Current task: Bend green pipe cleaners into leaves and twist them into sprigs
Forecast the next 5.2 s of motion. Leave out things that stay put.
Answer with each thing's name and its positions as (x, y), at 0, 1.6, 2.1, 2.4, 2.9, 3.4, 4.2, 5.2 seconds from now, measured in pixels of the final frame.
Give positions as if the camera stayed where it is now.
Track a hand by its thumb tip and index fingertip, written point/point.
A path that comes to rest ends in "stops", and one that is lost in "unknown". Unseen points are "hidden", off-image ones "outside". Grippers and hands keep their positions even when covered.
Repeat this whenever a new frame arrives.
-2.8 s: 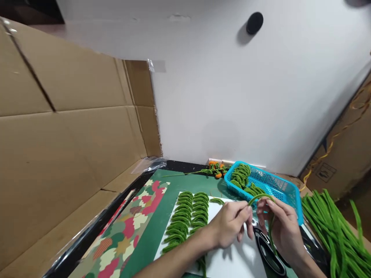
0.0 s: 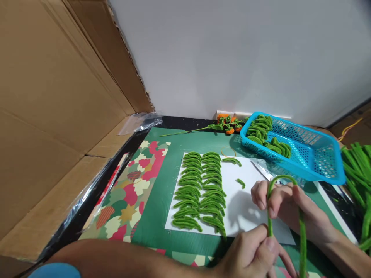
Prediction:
long green pipe cleaner: (283, 178) (285, 179) (283, 184) (280, 183) (282, 183) (285, 186) (289, 191) (296, 186)
left hand: (281, 234)/(287, 265) outside/(275, 258) (302, 275)/(294, 251) (303, 277)/(290, 249) (297, 258)/(283, 243) (310, 267)/(291, 276) (308, 267)/(283, 230) (310, 270)/(293, 270)
right hand: (297, 187)/(274, 222) (291, 191)/(272, 226) (284, 225)/(262, 224) (272, 225)/(261, 220) (274, 218)/(259, 222) (282, 235)/(269, 236) (287, 231)/(270, 245) (299, 203)/(274, 215)

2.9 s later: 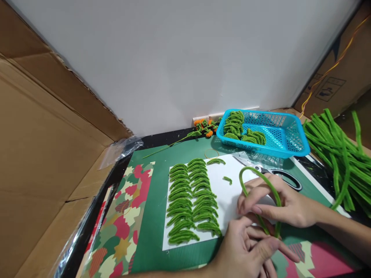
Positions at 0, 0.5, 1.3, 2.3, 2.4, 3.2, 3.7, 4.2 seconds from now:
long green pipe cleaner: (257, 173) (260, 175) (264, 179) (267, 172) (268, 172) (261, 182) (263, 183) (269, 172)
left hand: (281, 239)/(276, 228) (291, 245)/(287, 258) (290, 245)/(273, 215) (291, 247)/(289, 251) (295, 252)/(286, 250) (289, 246)/(289, 242) (287, 242)/(288, 242) (285, 244)/(277, 246)
right hand: (251, 210)/(242, 217) (257, 223)/(252, 228) (260, 218)/(252, 236) (264, 189)/(253, 206) (264, 189)/(249, 202) (266, 220)/(232, 197) (277, 215)/(241, 211) (274, 188)/(252, 197)

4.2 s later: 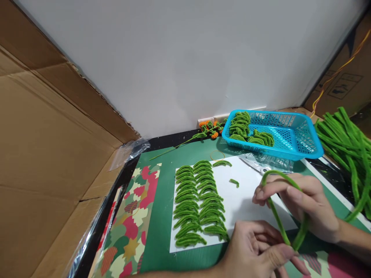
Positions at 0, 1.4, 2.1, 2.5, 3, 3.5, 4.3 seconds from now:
long green pipe cleaner: (279, 175) (281, 211) (271, 209) (268, 201) (266, 206) (267, 208) (269, 207)
left hand: (299, 251)/(289, 253) outside/(271, 274) (286, 253)/(279, 246) (285, 252)/(278, 242) (288, 260)/(279, 249) (286, 256)/(279, 244) (288, 258)/(281, 246)
right hand: (286, 192)/(262, 200) (284, 181)/(257, 169) (255, 169)/(250, 179) (255, 165)/(248, 165) (254, 189)/(244, 173) (251, 172)/(247, 174) (254, 166)/(248, 174)

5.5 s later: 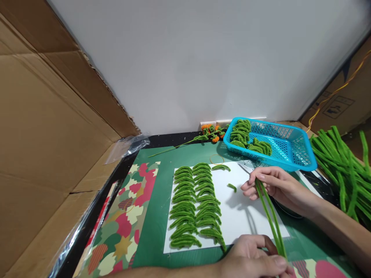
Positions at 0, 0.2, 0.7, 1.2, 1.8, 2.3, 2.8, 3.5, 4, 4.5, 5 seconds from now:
long green pipe cleaner: (270, 215) (269, 218) (273, 228) (251, 169) (234, 192) (276, 156) (281, 163) (273, 174) (294, 194) (300, 249) (300, 251)
left hand: (289, 266)/(278, 262) (273, 246)/(279, 257) (289, 262)/(286, 270) (240, 216)/(289, 269) (261, 239)/outside unknown
right hand: (257, 176)/(250, 183) (258, 177)/(253, 187) (256, 185)/(258, 196) (271, 166)/(269, 163) (256, 179)/(250, 175) (262, 174)/(254, 168) (258, 170)/(251, 167) (264, 180)/(259, 179) (295, 198)/(289, 196) (313, 259)/(312, 258) (306, 253)/(299, 246)

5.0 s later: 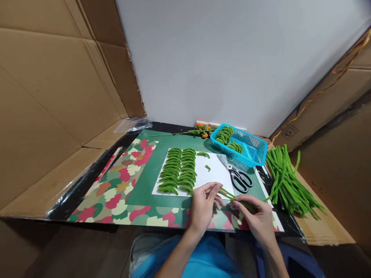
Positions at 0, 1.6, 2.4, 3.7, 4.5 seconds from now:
left hand: (222, 183)/(224, 187) (229, 193)/(228, 197) (234, 197)/(231, 200) (234, 202)/(231, 205) (231, 198)/(226, 200)
right hand: (236, 201)/(235, 200) (238, 204)/(238, 206) (238, 205)/(236, 207) (235, 204)/(231, 209) (236, 204)/(231, 203)

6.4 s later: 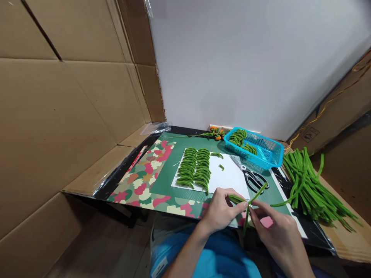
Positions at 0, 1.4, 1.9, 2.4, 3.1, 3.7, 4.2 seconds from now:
long green pipe cleaner: (248, 204) (245, 198) (249, 204) (247, 201) (244, 199) (240, 200) (246, 203)
left hand: (249, 203)/(250, 204) (246, 198)/(246, 200) (249, 202)/(249, 203) (250, 198)/(244, 201) (244, 193)/(238, 198) (243, 197)/(236, 200) (237, 206)/(246, 209)
right hand: (249, 208)/(247, 206) (254, 205)/(248, 197) (260, 209)/(248, 202) (259, 204)/(248, 198) (254, 203)/(241, 197) (250, 207)/(238, 200) (243, 200)/(252, 214)

